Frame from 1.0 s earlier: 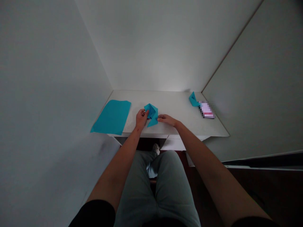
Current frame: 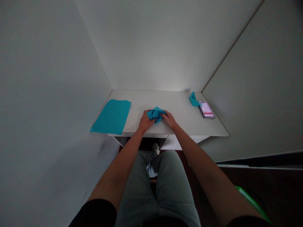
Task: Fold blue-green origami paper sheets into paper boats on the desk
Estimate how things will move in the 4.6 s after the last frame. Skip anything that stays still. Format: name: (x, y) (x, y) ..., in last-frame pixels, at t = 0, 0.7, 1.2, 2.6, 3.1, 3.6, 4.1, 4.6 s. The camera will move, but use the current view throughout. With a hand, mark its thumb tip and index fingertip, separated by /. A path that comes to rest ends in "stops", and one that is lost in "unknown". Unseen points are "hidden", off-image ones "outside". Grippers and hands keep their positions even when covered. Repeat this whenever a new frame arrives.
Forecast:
left hand: (156, 118)/(153, 112) (151, 114)/(150, 112) (149, 112)/(149, 112) (153, 116)/(155, 114) (152, 116)/(152, 109) (154, 117)/(156, 110) (154, 115)/(155, 112) (154, 112)/(153, 114)
right hand: (160, 113)/(158, 112) (157, 119)/(158, 116) (162, 115)/(160, 116) (163, 114)/(165, 116) (159, 117)/(159, 112) (161, 113)/(163, 113) (164, 114)/(164, 114) (159, 119)/(160, 119)

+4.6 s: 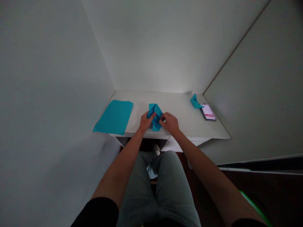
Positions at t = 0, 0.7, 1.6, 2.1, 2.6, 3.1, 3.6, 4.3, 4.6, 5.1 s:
blue-green origami paper: (156, 117) (161, 120) (153, 114) (117, 113) (118, 113) (120, 113) stops
blue-green origami paper: (196, 102) (196, 102) (196, 102) (196, 102) (196, 102) (196, 102) (191, 100) (169, 121) (167, 121) (165, 123)
left hand: (155, 113)/(154, 115) (152, 112)/(153, 112) (135, 109)/(135, 111) (109, 123)/(104, 119) (128, 122)/(123, 115) (133, 120)/(126, 114) (133, 119)/(126, 114) (131, 119)/(122, 112) (152, 119)/(148, 112) (159, 122)/(158, 114)
right hand: (160, 120)/(162, 120) (175, 116)/(176, 117) (180, 114)/(181, 115) (179, 114)/(180, 116) (177, 116)/(177, 117) (179, 115)/(179, 113) (191, 108)/(188, 107) (175, 120)/(171, 118) (175, 119)/(169, 117) (170, 120)/(169, 117)

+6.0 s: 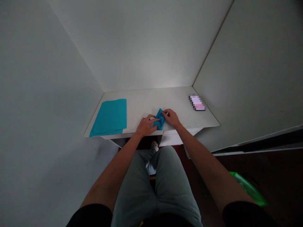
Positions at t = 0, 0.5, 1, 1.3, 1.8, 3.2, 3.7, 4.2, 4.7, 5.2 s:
blue-green origami paper: (160, 119) (163, 117) (159, 115) (161, 116) (161, 112) (162, 113) (161, 117) (159, 121) (158, 118) (155, 114)
left hand: (156, 126)/(159, 119) (157, 119)/(155, 116) (155, 118)/(154, 114) (154, 117)/(154, 117) (150, 117)/(152, 116) (157, 122)/(159, 118) (158, 117)/(159, 111) (158, 111)/(158, 111) (155, 110)/(155, 110) (139, 100)/(140, 104)
right hand: (162, 113)/(162, 114) (168, 108)/(169, 110) (167, 109)/(169, 113) (170, 107)/(171, 112) (172, 106)/(172, 111) (164, 111)/(170, 108) (163, 116)/(163, 114) (161, 117)/(162, 116) (160, 117)/(161, 118) (163, 112)/(163, 114)

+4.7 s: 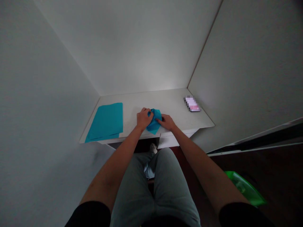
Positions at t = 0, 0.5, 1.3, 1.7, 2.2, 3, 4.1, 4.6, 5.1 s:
blue-green origami paper: (154, 121) (151, 117) (152, 116) (156, 114) (150, 111) (146, 119) (160, 123) (152, 116) (126, 112)
left hand: (151, 113)/(152, 113) (135, 104)/(135, 108) (141, 112)/(141, 117) (152, 112)/(153, 115) (141, 110)/(143, 113) (135, 113)/(136, 116) (152, 115)/(156, 117) (135, 112)/(138, 112) (107, 115)/(108, 116)
right hand: (156, 120)/(157, 120) (158, 114)/(159, 116) (161, 113)/(160, 115) (161, 116)/(161, 118) (156, 119)/(159, 120) (158, 116)/(158, 113) unknown

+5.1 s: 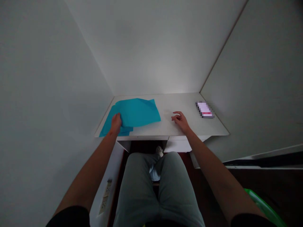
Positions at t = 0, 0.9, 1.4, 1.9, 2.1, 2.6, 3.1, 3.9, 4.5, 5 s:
blue-green origami paper: (137, 112) (115, 117) (116, 118) (128, 116) (143, 120) (161, 126) (159, 124) (161, 125) (161, 126) (163, 128)
left hand: (120, 113)/(121, 115) (126, 129)/(122, 122) (125, 128)/(124, 123) (132, 130)/(137, 125) (145, 134)/(151, 129) (163, 121)/(164, 117) (155, 114)/(151, 108) (152, 129)/(151, 120) (152, 129)/(150, 120) (154, 120)/(153, 121)
right hand: (172, 117)/(173, 114) (170, 118)/(171, 116) (170, 117)/(171, 117) (170, 117)/(171, 117) (170, 117)/(171, 117) (165, 124)/(162, 119) (163, 124)/(161, 118) (168, 127)/(167, 119) (170, 126)/(169, 123) (170, 124)/(173, 119)

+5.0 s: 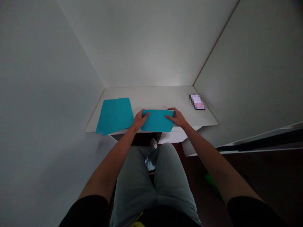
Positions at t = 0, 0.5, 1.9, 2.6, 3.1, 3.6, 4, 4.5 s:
blue-green origami paper: (158, 120) (160, 113) (160, 115) (160, 115) (160, 116) (158, 115) (162, 115) (162, 115)
left hand: (149, 112)/(148, 114) (150, 113)/(148, 115) (153, 118)/(152, 112) (154, 119)/(148, 109) (155, 120)/(158, 116) (155, 120)/(157, 114) (156, 120)/(157, 115) (155, 117)/(156, 116)
right hand: (165, 116)/(168, 111) (171, 109)/(173, 109) (169, 112)/(173, 105) (170, 114)/(169, 107) (165, 118)/(163, 114) (158, 114)/(157, 107) (168, 123)/(165, 114) (169, 119)/(166, 115)

